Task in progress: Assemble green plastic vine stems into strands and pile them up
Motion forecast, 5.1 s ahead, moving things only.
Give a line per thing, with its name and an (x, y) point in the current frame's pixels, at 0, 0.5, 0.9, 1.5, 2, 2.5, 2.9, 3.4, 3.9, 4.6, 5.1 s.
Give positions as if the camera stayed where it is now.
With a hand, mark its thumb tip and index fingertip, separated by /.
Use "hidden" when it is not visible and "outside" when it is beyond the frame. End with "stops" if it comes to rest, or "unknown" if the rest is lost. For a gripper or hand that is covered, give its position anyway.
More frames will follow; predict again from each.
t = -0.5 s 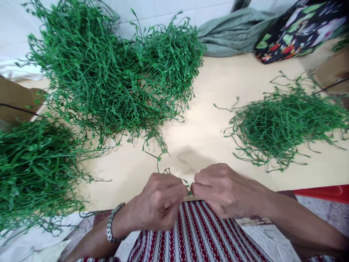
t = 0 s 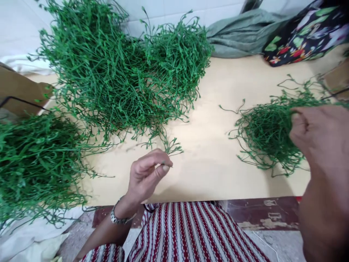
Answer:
green plastic vine sprig: (165, 166) (164, 147) (171, 161) (173, 154) (175, 156) (177, 154) (179, 158) (193, 185) (205, 188) (196, 162) (194, 165)
left hand: (170, 167)/(175, 168) (159, 147)/(157, 149) (165, 141)/(161, 142) (176, 157)/(172, 158) (176, 158)/(173, 159) (179, 157)/(174, 159) (178, 161)/(177, 163) (188, 186)/(182, 196) unknown

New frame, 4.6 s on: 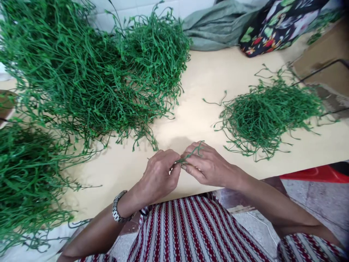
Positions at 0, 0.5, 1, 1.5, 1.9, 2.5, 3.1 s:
green plastic vine sprig: (182, 159) (181, 162) (186, 174) (182, 170) (182, 182) (174, 154) (171, 154)
left hand: (176, 163)/(180, 170) (178, 168)/(178, 174) (176, 182)/(177, 188) (189, 183)/(179, 187) (189, 181)/(182, 184) (182, 159)/(180, 162) (177, 155)/(177, 161)
right hand: (184, 164)/(184, 166) (184, 168)/(184, 172) (191, 178)/(193, 185) (190, 175)/(192, 182) (194, 168)/(196, 175) (180, 162)/(173, 154) (183, 155)/(181, 158)

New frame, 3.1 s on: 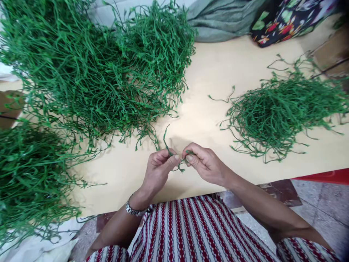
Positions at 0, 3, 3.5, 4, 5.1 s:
green plastic vine sprig: (174, 155) outside hidden hidden hidden
small tangle of green plastic vine stems: hidden hidden (145, 137) (146, 133) (172, 152)
left hand: (181, 156)/(180, 162) outside outside outside (133, 122)/(137, 106)

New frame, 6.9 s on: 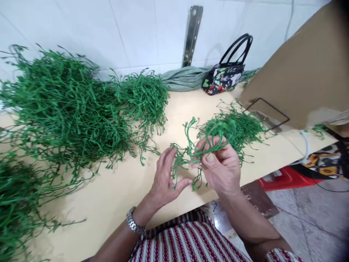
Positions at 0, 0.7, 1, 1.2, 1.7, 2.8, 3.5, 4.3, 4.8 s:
small tangle of green plastic vine stems: (192, 156) (173, 169) (167, 178) (164, 183) (162, 186) (162, 196) (154, 199) (161, 199) (160, 187)
short green plastic stem piece: hidden hidden hidden hidden hidden hidden (188, 169) (174, 179) (225, 147)
left hand: (187, 177)/(180, 151) (157, 166)/(161, 156) (169, 166)/(170, 167) (166, 167)/(167, 171) (164, 168)/(167, 164) (169, 174)/(171, 171) (162, 182)/(163, 187) (166, 181)/(164, 190) (151, 180)/(158, 179)
right hand: (204, 156)/(209, 146) (180, 157)/(181, 161) (178, 167)/(178, 166) (177, 171)/(174, 163) (175, 171)/(168, 168) (174, 172)/(169, 171) (190, 168)/(185, 175) (174, 176)/(174, 182) (219, 142)/(216, 144)

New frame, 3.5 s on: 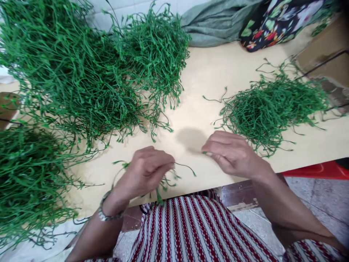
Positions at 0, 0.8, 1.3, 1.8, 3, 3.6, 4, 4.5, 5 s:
small tangle of green plastic vine stems: (164, 182) (171, 181) (170, 169) (173, 159) (180, 172) (176, 181) (169, 180) (171, 181) (173, 183)
short green plastic stem piece: (206, 153) (187, 161) (269, 129) hidden hidden hidden hidden hidden hidden
left hand: (173, 165)/(174, 169) (177, 162)/(174, 171) (160, 161)/(168, 160) (167, 150)/(172, 141) (178, 153)/(180, 153) (179, 165)/(180, 171) (174, 161)/(178, 167) (180, 157)/(182, 158) (177, 162)/(180, 164)
right hand: (209, 152)/(201, 159) (187, 159)/(186, 165) (259, 122)/(254, 124) (274, 93)/(277, 84) (184, 154)/(179, 152) (190, 161)/(189, 168) (195, 154)/(189, 157) (179, 160)/(180, 164) (184, 158)/(181, 162)

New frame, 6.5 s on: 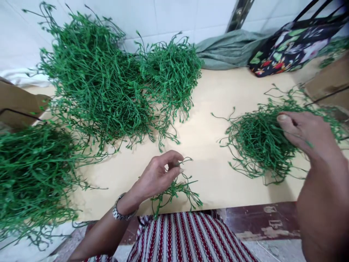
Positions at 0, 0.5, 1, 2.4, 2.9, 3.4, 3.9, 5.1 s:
small tangle of green plastic vine stems: (176, 189) (180, 190) (183, 175) (177, 186) (179, 187) (179, 184) (177, 188) (172, 187)
left hand: (180, 168)/(184, 162) (185, 171)/(186, 163) (175, 163)/(179, 163) (185, 167)/(183, 167) (181, 163)/(180, 167) (180, 166)/(178, 166) (180, 161)/(178, 164) (177, 159)/(175, 163)
right hand: (278, 124)/(272, 126) (198, 163)/(196, 163) (188, 159)/(189, 163) (185, 161)/(185, 159) (183, 159)/(182, 158) (181, 160)/(182, 161) (182, 159)/(182, 162) (182, 164)/(180, 163)

